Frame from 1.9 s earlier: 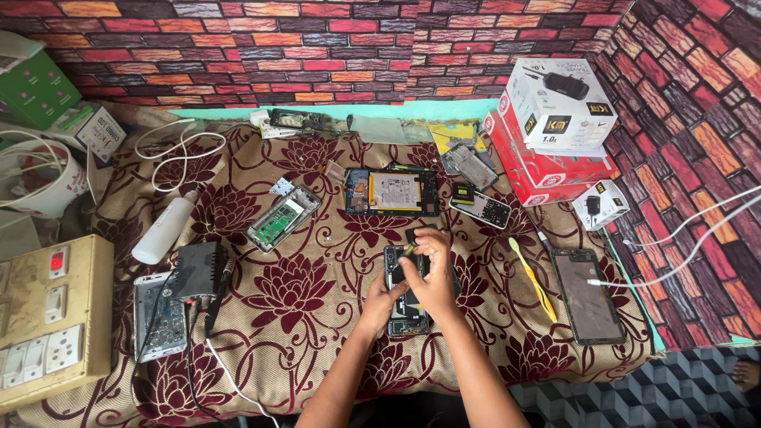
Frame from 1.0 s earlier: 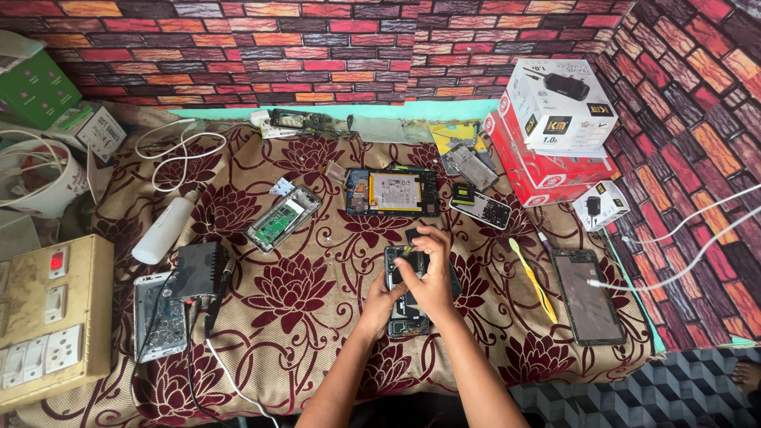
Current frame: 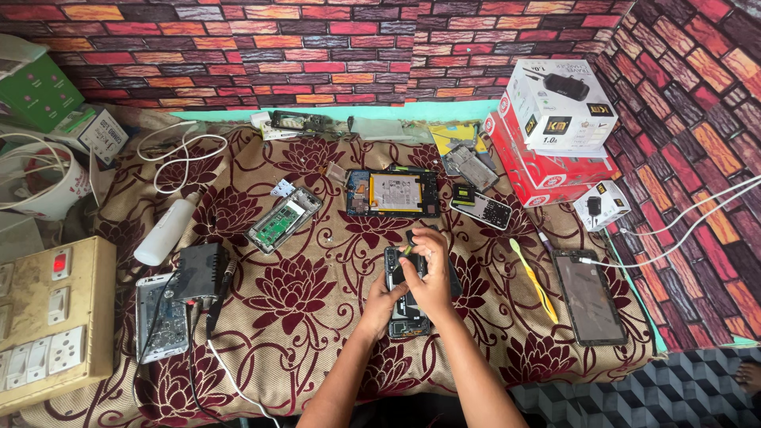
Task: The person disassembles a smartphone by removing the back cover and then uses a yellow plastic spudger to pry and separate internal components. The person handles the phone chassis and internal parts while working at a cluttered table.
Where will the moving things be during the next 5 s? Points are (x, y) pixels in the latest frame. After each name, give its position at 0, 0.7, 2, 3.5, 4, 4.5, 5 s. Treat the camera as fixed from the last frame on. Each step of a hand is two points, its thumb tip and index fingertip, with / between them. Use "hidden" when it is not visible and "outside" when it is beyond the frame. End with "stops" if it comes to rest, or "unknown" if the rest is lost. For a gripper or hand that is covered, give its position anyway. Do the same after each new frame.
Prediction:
opened smartphone chassis: (407, 292) (408, 293) (407, 292) (393, 274) (417, 276) stops
small yellow-green screwdriver tool: (407, 252) hidden (401, 259) (411, 285) (437, 262) (442, 254) (471, 242)
left hand: (408, 285)/(405, 268) (409, 286)/(408, 270) (409, 289)/(405, 268) (390, 273)/(391, 261) (395, 276)/(405, 271) (407, 282)/(407, 274) (407, 283)/(406, 272)
right hand: (403, 259)/(415, 239) (410, 263)/(401, 256) (403, 275)/(401, 267) (415, 289)/(415, 290) (441, 261)/(443, 261) (442, 249)/(447, 242) (460, 248)/(506, 220)

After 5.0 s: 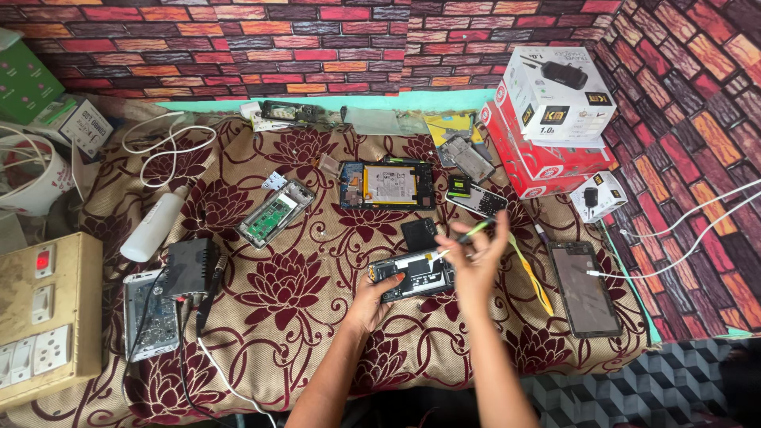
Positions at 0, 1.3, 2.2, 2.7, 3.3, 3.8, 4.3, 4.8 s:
small yellow-green screwdriver tool: (466, 235) (407, 250) (400, 248) stops
right hand: (455, 241)/(502, 213) (394, 253)/(424, 234) (400, 253)/(409, 237) (392, 255)/(404, 234) (406, 251)/(408, 233) (402, 252)/(408, 236) (397, 253)/(408, 237) (395, 252)/(406, 234)

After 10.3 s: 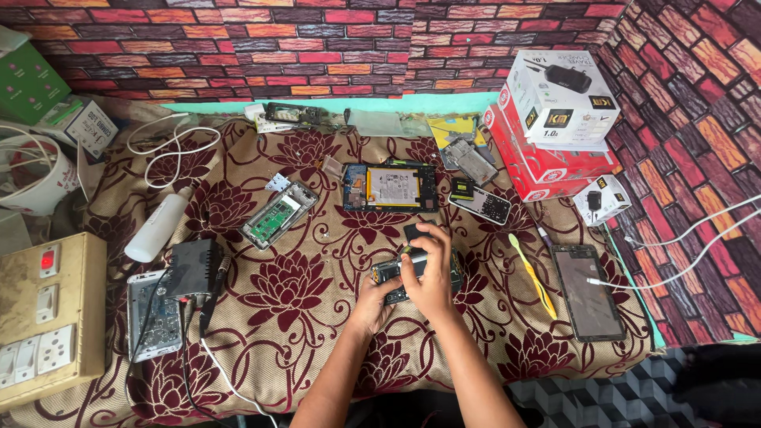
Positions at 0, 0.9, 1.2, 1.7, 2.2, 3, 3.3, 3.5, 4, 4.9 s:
opened smartphone chassis: (415, 276) (413, 275) (413, 274) (406, 261) (416, 254) (404, 240) (404, 243) (398, 245) (391, 248) (392, 249)
small yellow-green screwdriver tool: (408, 251) (414, 248) (447, 246) (443, 279) hidden hidden (438, 294) (437, 280) (436, 243) (425, 249)
left hand: (402, 279)/(402, 268) (402, 278)/(403, 266) (403, 278)/(404, 264) (391, 269)/(391, 260) (362, 256)/(399, 254) (385, 261)/(394, 248) (403, 279)/(400, 253) (408, 281)/(398, 247) (403, 278)/(385, 247) (406, 279)/(392, 247)
right hand: (407, 256)/(417, 242) (415, 255)/(428, 239) (446, 250)/(471, 233) (455, 271)/(455, 270) (407, 269)/(407, 267) (412, 256)/(411, 251) (411, 253)/(407, 251) (410, 251)/(412, 246) (424, 249)/(463, 221) (410, 255)/(439, 233)

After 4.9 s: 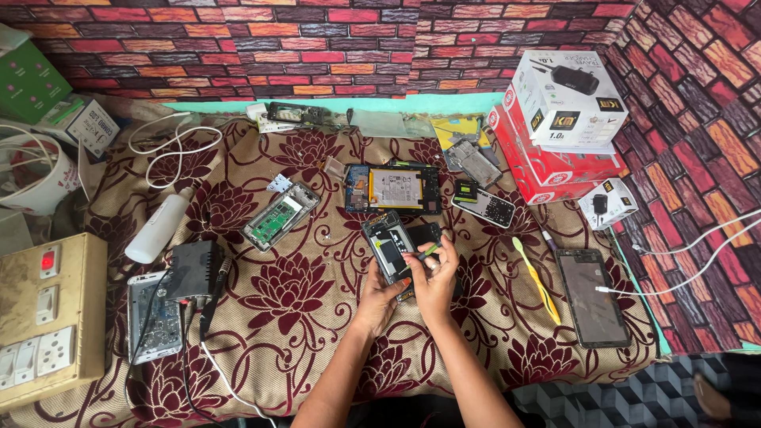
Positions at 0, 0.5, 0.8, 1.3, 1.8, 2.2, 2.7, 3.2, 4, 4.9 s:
small yellow-green screwdriver tool: (427, 253) (411, 259) (412, 257) (412, 265) (408, 261) (406, 256) stops
right hand: (412, 259)/(442, 237) (398, 263)/(415, 244) (403, 262)/(420, 242) (402, 264)/(418, 247) (406, 265)/(416, 249) (409, 262)/(414, 246) (400, 262)/(414, 244) (404, 261)/(412, 243) (403, 260)/(418, 241) (406, 262)/(419, 243)

